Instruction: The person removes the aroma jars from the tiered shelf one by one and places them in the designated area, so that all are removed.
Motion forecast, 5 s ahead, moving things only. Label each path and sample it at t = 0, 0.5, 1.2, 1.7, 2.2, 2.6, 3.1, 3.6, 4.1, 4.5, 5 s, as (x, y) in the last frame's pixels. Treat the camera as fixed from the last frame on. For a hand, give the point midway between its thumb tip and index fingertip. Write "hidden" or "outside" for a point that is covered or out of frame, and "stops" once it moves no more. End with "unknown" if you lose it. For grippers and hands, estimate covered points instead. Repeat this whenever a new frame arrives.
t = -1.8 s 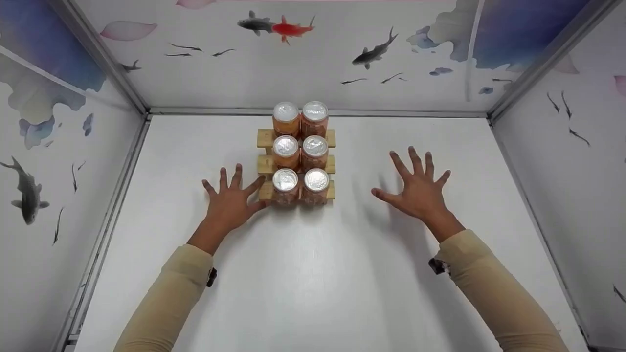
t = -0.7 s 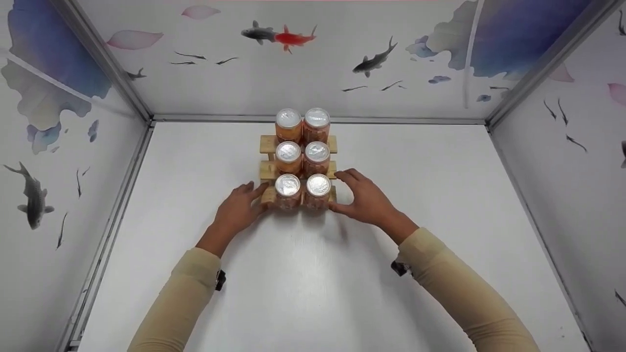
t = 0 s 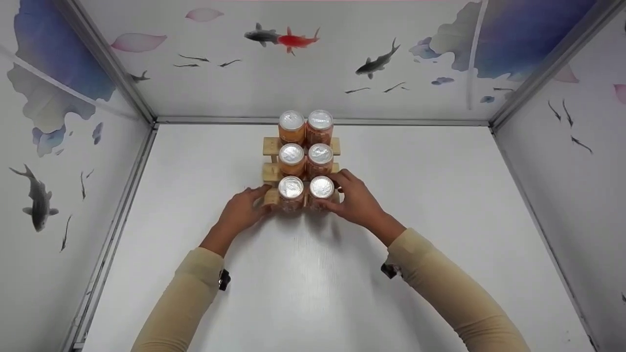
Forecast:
amber aroma jar with silver lid: (321, 193) (321, 192) (343, 189) (363, 183) stops
right hand: (323, 192) (322, 190) (347, 188) (368, 182) (370, 179) (369, 179) (368, 179) (368, 179) (368, 179) (368, 179) (364, 175)

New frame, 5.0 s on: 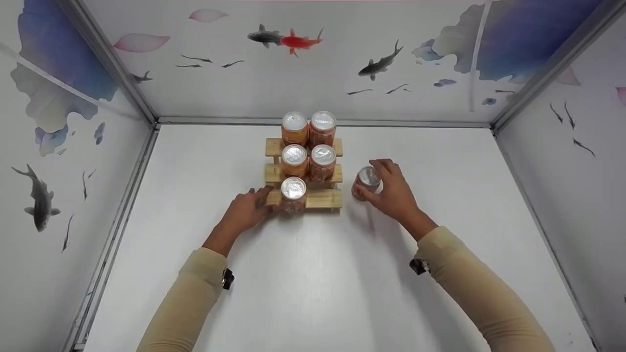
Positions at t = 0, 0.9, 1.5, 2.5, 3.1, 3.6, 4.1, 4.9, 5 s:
amber aroma jar with silver lid: (293, 195) (293, 195) (293, 195) (293, 194) (297, 195) (315, 198) (333, 198) (354, 198) (358, 198)
right hand: (366, 177) (331, 191) (307, 196) (297, 192) (301, 194) (318, 197) (335, 198) (357, 195) (361, 196)

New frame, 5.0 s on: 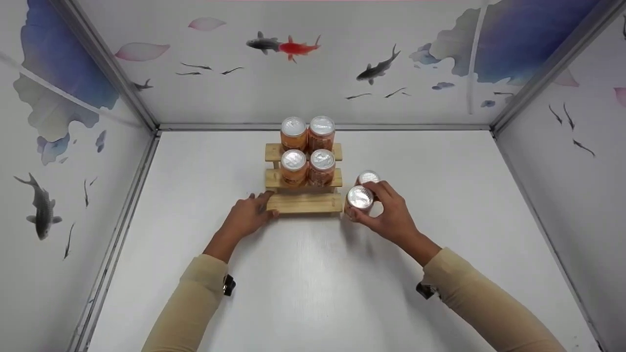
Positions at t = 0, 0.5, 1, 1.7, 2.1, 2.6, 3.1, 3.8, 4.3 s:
amber aroma jar with silver lid: (358, 202) (382, 205) (395, 194) (392, 187) stops
right hand: (361, 200) (386, 202) (400, 190) (398, 183) (396, 182) (396, 181) (396, 181) (392, 173) (368, 171)

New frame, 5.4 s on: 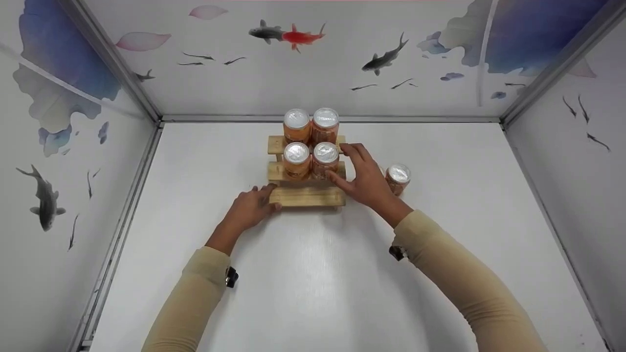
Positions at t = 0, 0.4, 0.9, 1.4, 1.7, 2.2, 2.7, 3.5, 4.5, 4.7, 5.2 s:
amber aroma jar with silver lid: (325, 159) (325, 159) (326, 160) (326, 160) (326, 159) (325, 159) (326, 159) (328, 159) (354, 158) (362, 157) (379, 156)
right hand: (337, 160) (332, 160) (330, 158) (329, 156) (328, 158) (327, 158) (327, 158) (329, 159) (357, 157) (365, 156) (383, 153)

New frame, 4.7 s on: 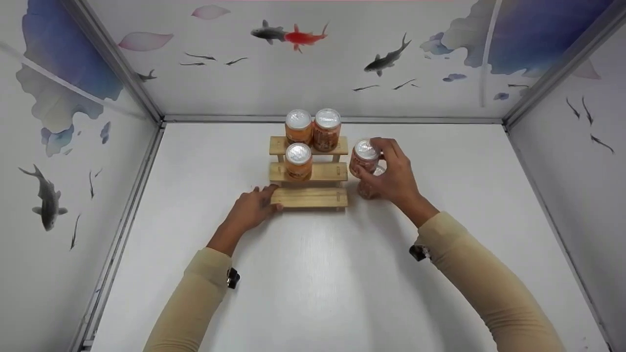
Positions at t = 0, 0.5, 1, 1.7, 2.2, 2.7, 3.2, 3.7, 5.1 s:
amber aroma jar with silver lid: (364, 157) (382, 157) (403, 153) (431, 154) (434, 160) (428, 171) (425, 179) stops
right hand: (367, 157) (385, 154) (406, 151) (434, 150) (436, 158) (430, 169) (427, 177) stops

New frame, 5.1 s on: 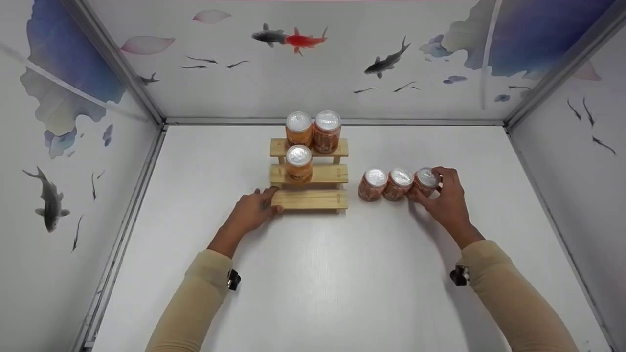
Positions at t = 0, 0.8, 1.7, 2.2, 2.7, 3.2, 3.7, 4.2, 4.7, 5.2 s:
right hand: (426, 182) (424, 171) (379, 161) (352, 162) (332, 165) (315, 168) (306, 167) (302, 165) stops

